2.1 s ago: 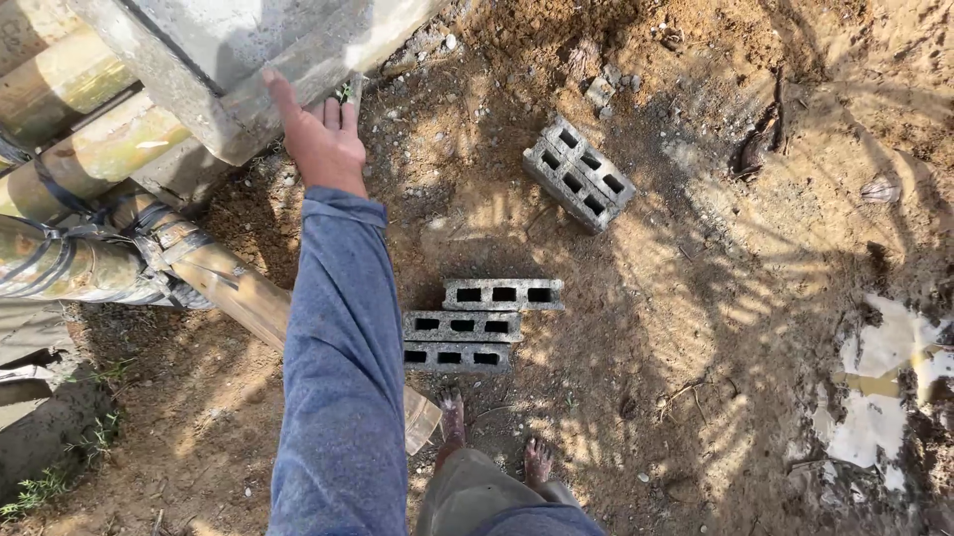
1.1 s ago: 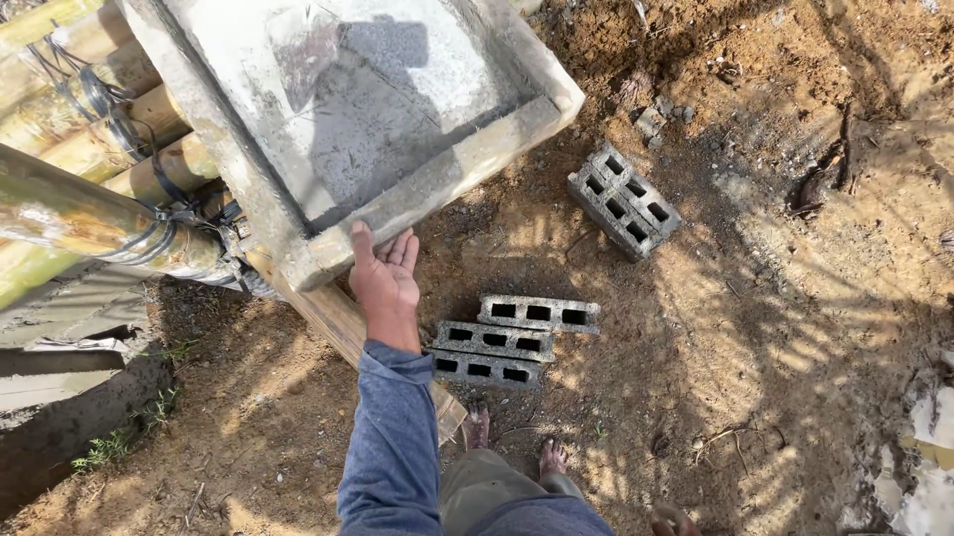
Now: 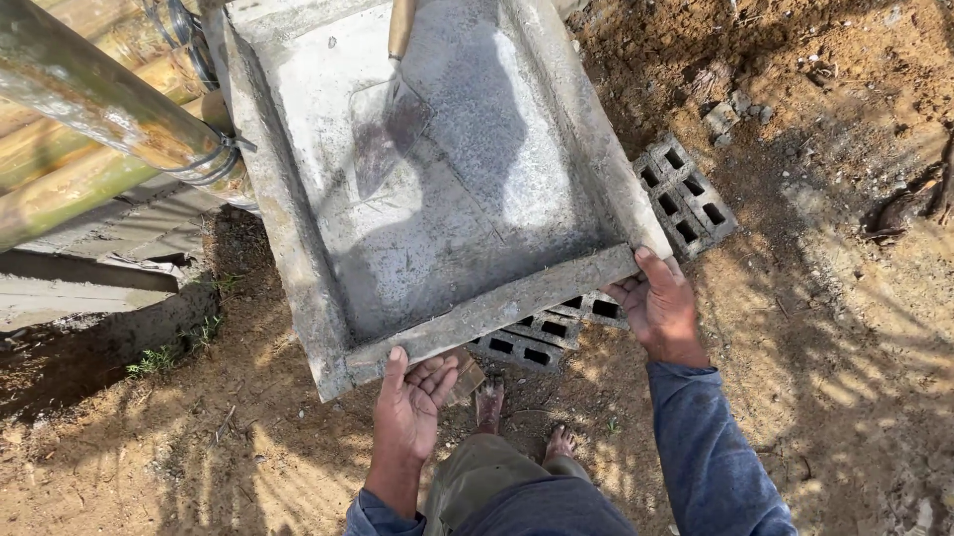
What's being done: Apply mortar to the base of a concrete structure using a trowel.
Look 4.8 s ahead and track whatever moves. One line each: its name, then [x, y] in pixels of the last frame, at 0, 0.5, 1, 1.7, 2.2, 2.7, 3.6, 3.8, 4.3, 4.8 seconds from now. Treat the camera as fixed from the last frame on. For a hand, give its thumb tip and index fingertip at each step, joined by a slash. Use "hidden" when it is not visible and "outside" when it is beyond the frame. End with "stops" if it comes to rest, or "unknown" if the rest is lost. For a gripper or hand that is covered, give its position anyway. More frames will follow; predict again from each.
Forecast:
rectangular cement-stained mortar tray: [435, 156] [432, 155] [429, 139] [417, 135] [418, 149] [423, 142] [414, 144] [419, 150] [430, 156] [427, 162]
steel trowel with wooden handle: [395, 89] [401, 104] [400, 94] [399, 98] [415, 110] [407, 63] [345, 165] [417, 129] [541, 105] [496, 80]
left hand: [393, 350]/[424, 348] [316, 316]/[280, 319] [355, 298]/[319, 306] [355, 298]/[321, 302] [348, 303]/[313, 314] [345, 300]/[317, 309] [341, 297]/[311, 310] [345, 300]/[314, 316] [353, 304]/[299, 313] [350, 305]/[309, 315]
right hand: [647, 247]/[634, 236] [630, 244]/[621, 241] [627, 233]/[656, 217] [426, 116]/[409, 84] [438, 103]/[439, 80] [439, 84]/[454, 58] [397, 218]/[393, 175] [445, 190]/[443, 149] [534, 192]/[551, 135] [501, 157]/[506, 108]

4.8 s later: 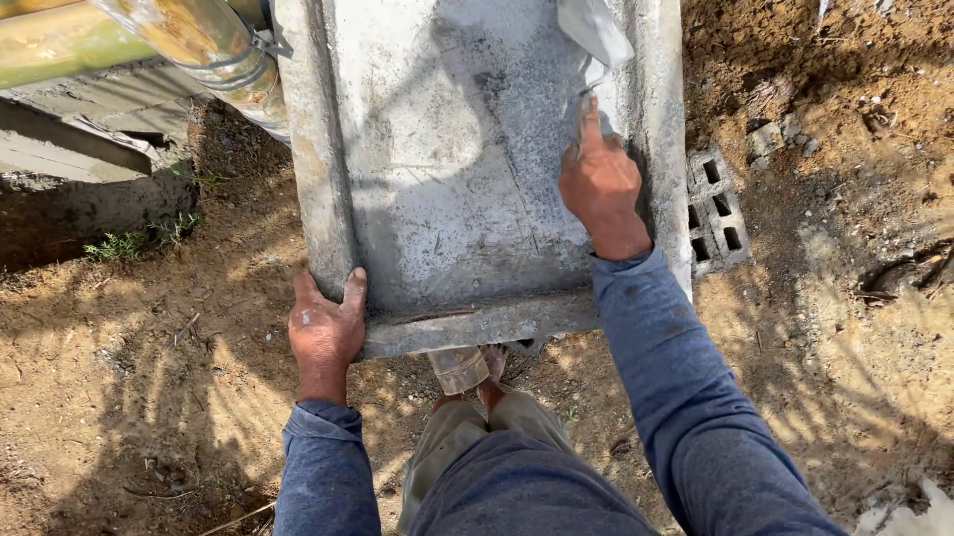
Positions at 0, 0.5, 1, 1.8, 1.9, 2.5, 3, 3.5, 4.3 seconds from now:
rectangular cement-stained mortar tray: [486, 131] [482, 126] [472, 131] [434, 133] [427, 125] [440, 134] [442, 136] [452, 131] [453, 130]
steel trowel with wooden handle: [599, 57] [596, 18] [592, 59] [569, 73] [575, 39] [550, 67] [517, 42] [462, 57] [572, 47]
left hand: [361, 274]/[311, 270] [359, 272]/[311, 265] [354, 275]/[309, 264] [339, 292]/[298, 266] [337, 293]/[297, 266] [347, 293]/[302, 267] stops
right hand: [572, 149]/[597, 94] [575, 110]/[598, 58] [560, 148]/[585, 102] [534, 155]/[573, 114] [536, 128]/[577, 87] [520, 154]/[556, 105] [485, 140]/[509, 89] [470, 153]/[479, 97] [531, 126]/[570, 80]

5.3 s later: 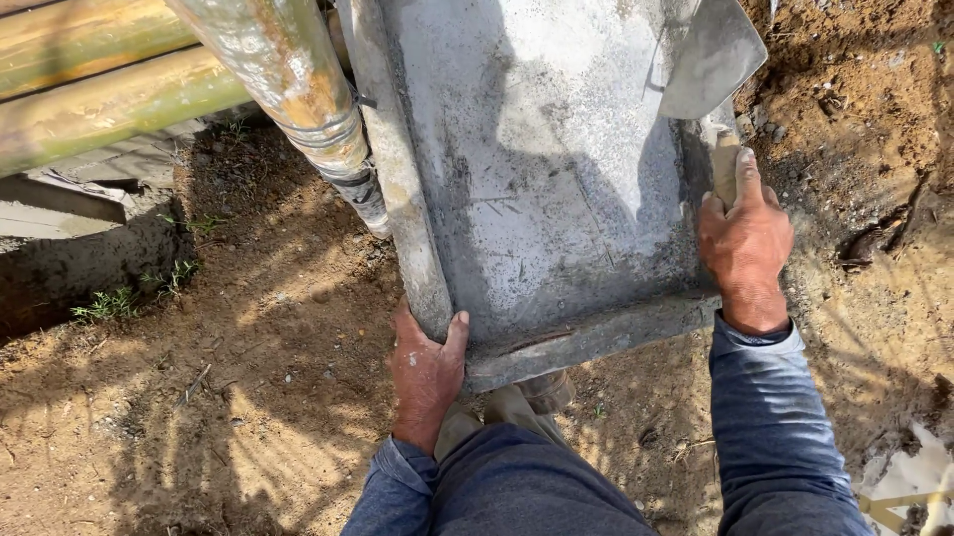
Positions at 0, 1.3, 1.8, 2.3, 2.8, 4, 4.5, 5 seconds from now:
rectangular cement-stained mortar tray: [544, 149] [550, 149] [557, 142] [569, 152] [574, 154] [578, 156] [567, 154] [565, 153]
steel trowel with wooden handle: [713, 92] [683, 31] [687, 50] [664, 147] [484, 244] [457, 143] [476, 189] [748, 218]
right hand: [711, 202]/[748, 152] [707, 116]/[728, 76] [711, 126]/[736, 81] [678, 242]/[665, 223] [500, 339]/[492, 291] [456, 237]/[469, 189] [475, 290]/[489, 238] [705, 316]/[713, 277]

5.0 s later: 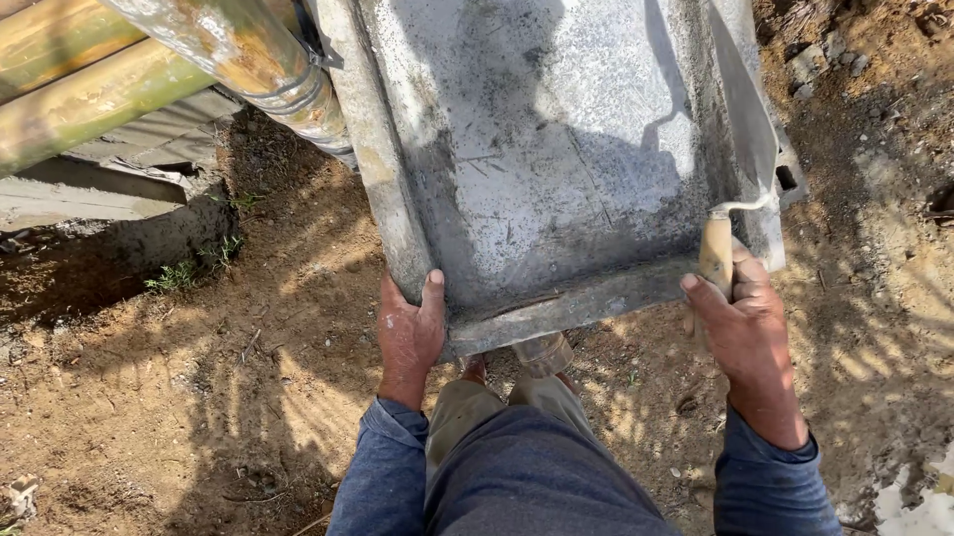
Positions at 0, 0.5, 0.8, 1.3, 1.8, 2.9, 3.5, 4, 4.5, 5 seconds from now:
rectangular cement-stained mortar tray: [549, 112] [545, 111] [557, 115] [555, 114] [549, 109] [531, 104] [528, 115] [530, 103] [538, 114] [541, 114]
steel trowel with wooden handle: [742, 171] [718, 158] [614, 256] [696, 231] [684, 345] [728, 248] [689, 123] [759, 220] [743, 170] [744, 103]
right hand: [691, 279]/[707, 238] [696, 253]/[733, 215] [605, 351]/[637, 308] [692, 345]/[688, 305] [704, 460]/[704, 419] [748, 356]/[792, 312] [678, 233]/[705, 190] [764, 329]/[800, 299] [779, 259]/[817, 231] [764, 204]/[809, 174]

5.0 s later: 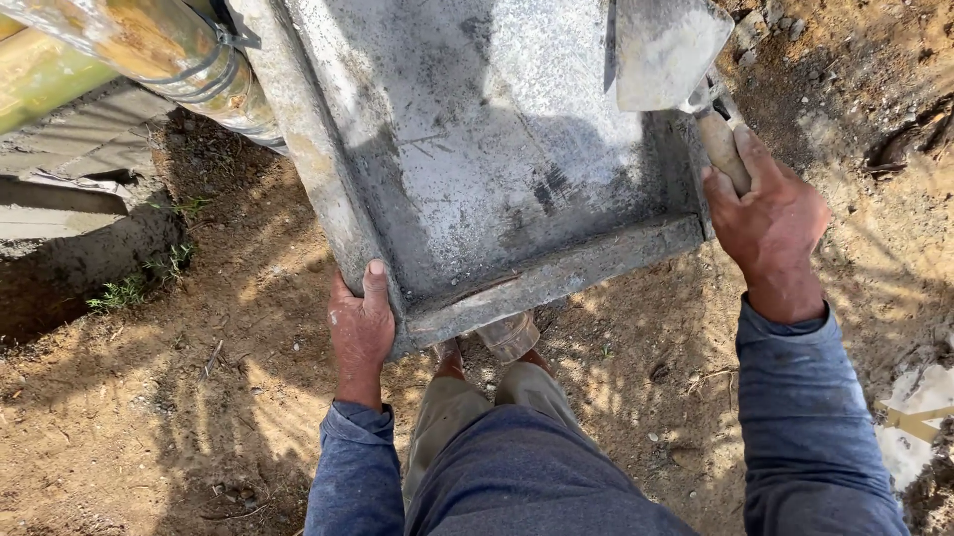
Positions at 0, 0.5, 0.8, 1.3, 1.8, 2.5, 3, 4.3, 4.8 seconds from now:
rectangular cement-stained mortar tray: [484, 101] [490, 99] [490, 103] [486, 107] [485, 106] [506, 106] [510, 104] [521, 87] [498, 79]
steel trowel with wooden handle: [683, 77] [661, 6] [673, 51] outside outside outside [532, 22] [413, 197] [395, 187]
left hand: [378, 266]/[365, 257] [385, 265]/[368, 259] [389, 265]/[370, 256] [389, 264]/[366, 256] [396, 265]/[367, 254] [405, 264]/[382, 257] [398, 261]/[383, 252] [368, 254]/[370, 252] [366, 259]/[375, 250]
right hand: [710, 176]/[750, 144] [696, 87]/[721, 45] [728, 148]/[750, 108] [697, 31]/outside [665, 10]/outside [541, 16]/outside [522, 118]/[527, 77] [432, 338]/[451, 264] [414, 318]/[437, 241]

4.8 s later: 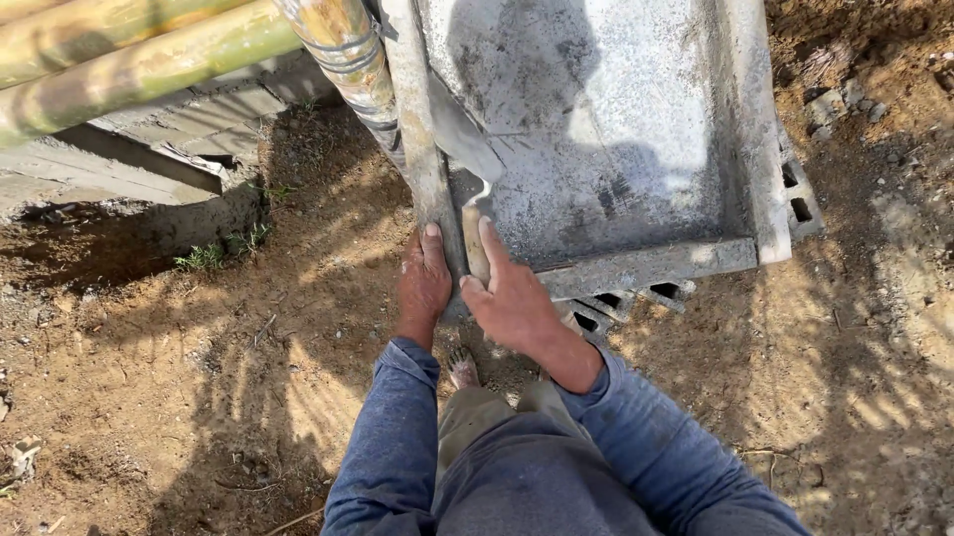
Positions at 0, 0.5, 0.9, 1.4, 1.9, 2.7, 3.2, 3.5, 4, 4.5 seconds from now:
rectangular cement-stained mortar tray: [578, 89] [583, 109] [586, 93] [584, 100] [583, 108] [597, 115] stops
steel trowel with wooden handle: [474, 164] [453, 126] [465, 73] [456, 41] [444, 39] [533, 279] [540, 300] [522, 281] [511, 203] [500, 216]
right hand: [468, 283]/[500, 221] [444, 237]/[468, 171] [458, 174]/[487, 118] [454, 147]/[477, 93] [439, 120]/[461, 60] [576, 392]/[583, 328] [578, 423]/[580, 346] [545, 398]/[553, 325] [499, 311]/[496, 286] [489, 318]/[488, 298]

